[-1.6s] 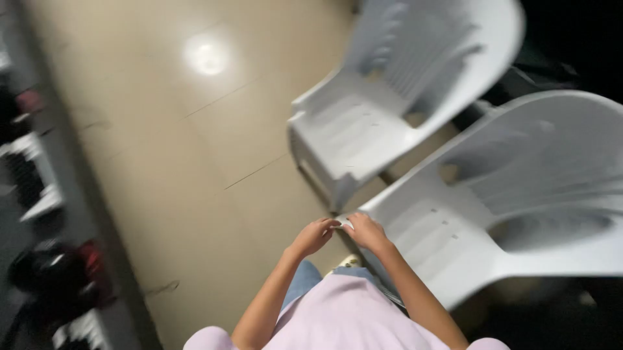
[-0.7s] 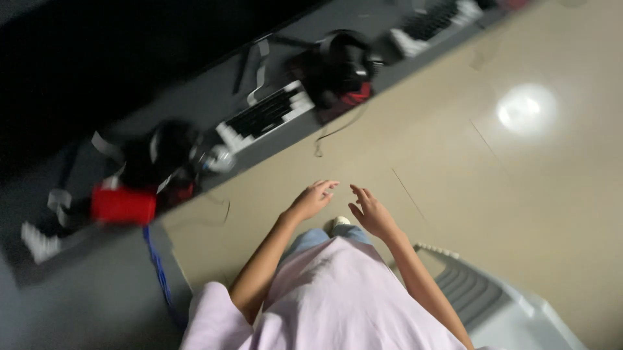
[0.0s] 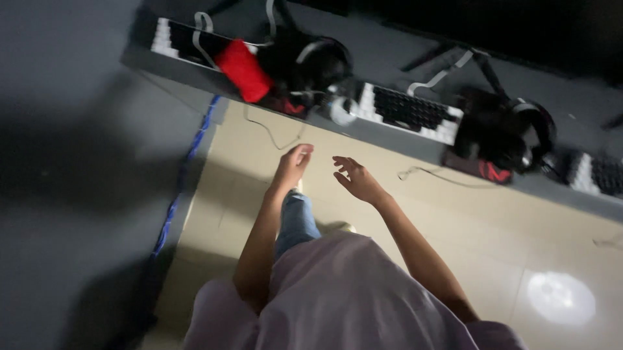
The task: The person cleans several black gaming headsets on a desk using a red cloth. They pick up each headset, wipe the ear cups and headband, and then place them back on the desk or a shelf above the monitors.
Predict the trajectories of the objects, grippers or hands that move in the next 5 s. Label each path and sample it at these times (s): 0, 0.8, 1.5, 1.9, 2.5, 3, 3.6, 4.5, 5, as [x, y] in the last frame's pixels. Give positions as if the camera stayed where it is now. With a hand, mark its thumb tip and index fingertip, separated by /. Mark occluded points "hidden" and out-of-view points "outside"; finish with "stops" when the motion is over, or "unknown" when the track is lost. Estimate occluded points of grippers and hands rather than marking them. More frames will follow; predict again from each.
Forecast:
red cloth: [243, 70] [245, 82] [233, 102] [327, 143] [342, 139] [304, 110] [303, 51] [389, 168] [388, 265]
clear spray bottle with black trigger: [341, 109] [341, 109] [341, 109] [341, 109] [341, 109] [341, 109] [356, 83] [348, 218] [333, 296]
left hand: [309, 155]/[311, 147] [260, 94]/[256, 103] [271, 128]/[278, 118] [331, 158]/[337, 140] [325, 128]/[338, 130] [302, 109]/[327, 120] [302, 76]/[332, 104] [378, 166]/[380, 189] [399, 218]/[405, 237]
right hand: [336, 175]/[335, 158] [264, 143]/[261, 128] [293, 136]/[288, 126] [342, 145]/[337, 144] [376, 160]/[374, 155] [356, 116]/[358, 110] [352, 91]/[375, 65] [343, 209]/[352, 197] [336, 274]/[343, 263]

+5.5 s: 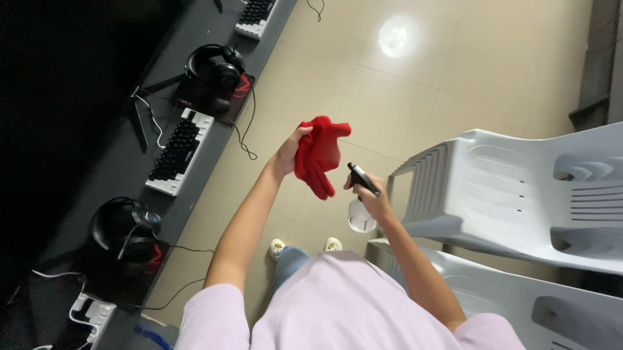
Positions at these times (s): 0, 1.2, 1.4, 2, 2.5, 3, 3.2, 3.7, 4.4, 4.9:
red cloth: [319, 154] [328, 143] [326, 147] [323, 116] [322, 112] [312, 130] [320, 142] [336, 164] [331, 162] [323, 144]
clear spray bottle with black trigger: [362, 202] [370, 210] [367, 213] [369, 214] [367, 212] [363, 207] [357, 204] [362, 198] [384, 201] [374, 202]
left hand: [308, 126]/[324, 129] [318, 121]/[329, 122] [311, 117]/[328, 120] [300, 80]/[325, 82] [297, 72]/[323, 51] [301, 83]/[307, 97] [311, 102]/[317, 113] [340, 133]/[332, 130] [329, 135]/[333, 134] [324, 111]/[329, 116]
right hand: [357, 190]/[349, 184] [358, 192]/[352, 186] [358, 196]/[351, 189] [356, 197]/[354, 194] [358, 194]/[351, 186] [352, 193]/[344, 185] [346, 191]/[337, 174] [347, 187]/[338, 176] [368, 187]/[360, 178] [363, 190]/[355, 180]

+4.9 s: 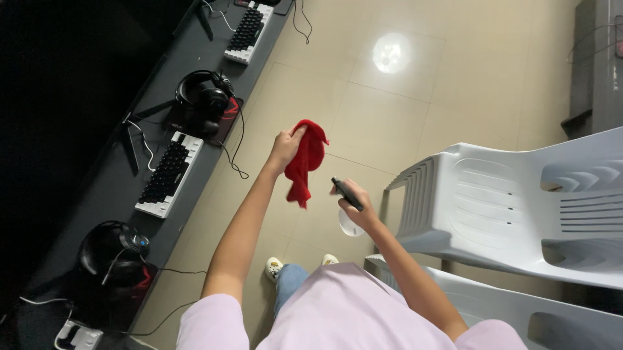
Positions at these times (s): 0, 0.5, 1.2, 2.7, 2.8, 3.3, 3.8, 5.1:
red cloth: [306, 158] [299, 166] [232, 162] [171, 297] [165, 310] outside outside [206, 176]
clear spray bottle with black trigger: [350, 212] [347, 230] [313, 218] [143, 288] [133, 306] outside outside outside
black gaming headset: [113, 254] [113, 254] [113, 254] [113, 254] [113, 254] [113, 254] [113, 254] [124, 162]
left hand: [304, 127]/[310, 131] [283, 137]/[294, 138] [203, 136]/[219, 130] [147, 307]/[149, 299] [136, 329]/[136, 321] outside outside [179, 154]/[160, 154]
right hand: [344, 201]/[336, 192] [338, 217]/[332, 212] [300, 211]/[294, 208] [142, 301]/[108, 275] [136, 321]/[97, 297] outside [104, 347]/outside [203, 166]/[196, 171]

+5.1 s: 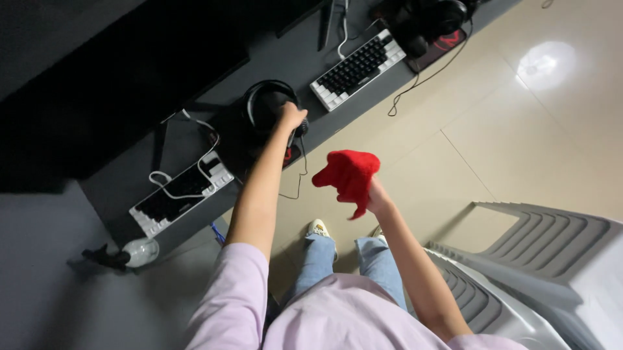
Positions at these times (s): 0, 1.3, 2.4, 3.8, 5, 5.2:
red cloth: [349, 177] [364, 153] [344, 178] [378, 161] [328, 224] [321, 226]
black gaming headset: [274, 109] [291, 127] [326, 180] [326, 152] [338, 198] [339, 199]
left hand: [306, 109]/[288, 98] [294, 129]/[305, 115] [344, 187]/[345, 165] [361, 176]/[353, 142] [341, 198]/[335, 180] [338, 198]/[334, 182]
right hand: [355, 167]/[341, 164] [350, 184]/[346, 174] [347, 123]/[343, 116] [373, 150]/[368, 137] [324, 205]/[314, 185] [315, 196]/[306, 181]

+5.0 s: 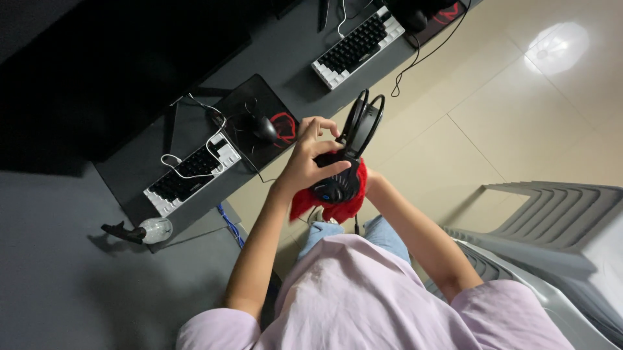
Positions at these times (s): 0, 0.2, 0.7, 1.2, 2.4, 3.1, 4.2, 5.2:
red cloth: [336, 201] [330, 205] [354, 156] [344, 153] [336, 129] [340, 135] [362, 124] [340, 130]
black gaming headset: [346, 156] [347, 158] [333, 132] [322, 128] [329, 101] [321, 102] [334, 129] [329, 148]
left hand: [349, 167]/[342, 150] [345, 167]/[341, 153] [325, 138]/[322, 131] [308, 133]/[310, 120] [299, 124]/[282, 112] [296, 119]/[294, 106] [324, 128]/[318, 123] [337, 158]/[325, 135]
right hand: [332, 182]/[321, 163] [323, 175]/[313, 161] [349, 154]/[340, 147] [338, 149]/[339, 148] [317, 139]/[308, 136] [333, 160]/[332, 161] [352, 142]/[349, 129] [335, 158]/[329, 136]

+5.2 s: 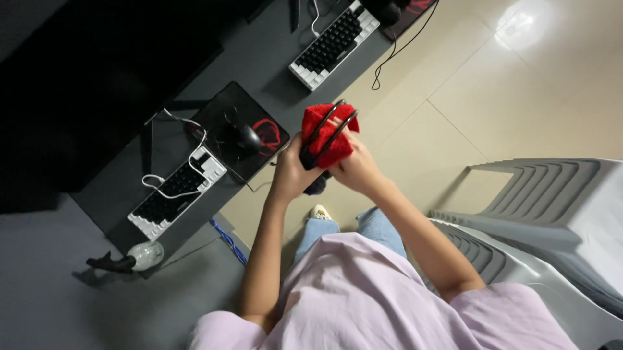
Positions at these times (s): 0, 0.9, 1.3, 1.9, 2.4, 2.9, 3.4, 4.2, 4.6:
red cloth: [329, 132] [331, 155] [326, 157] [320, 160] [309, 111] outside outside [267, 28] [345, 83]
black gaming headset: [319, 151] [281, 129] [277, 142] [274, 130] [229, 95] outside outside outside hidden
left hand: [328, 160]/[315, 137] [276, 114]/[262, 103] [262, 123]/[257, 113] [285, 172]/[249, 151] [260, 142]/[191, 114] outside outside [245, 44]/[218, 11] [329, 60]/[321, 49]
right hand: [326, 160]/[318, 139] [331, 156]/[321, 145] [314, 157]/[305, 142] [331, 125]/[308, 125] [304, 120]/[299, 102] outside outside outside [352, 56]/[333, 53]

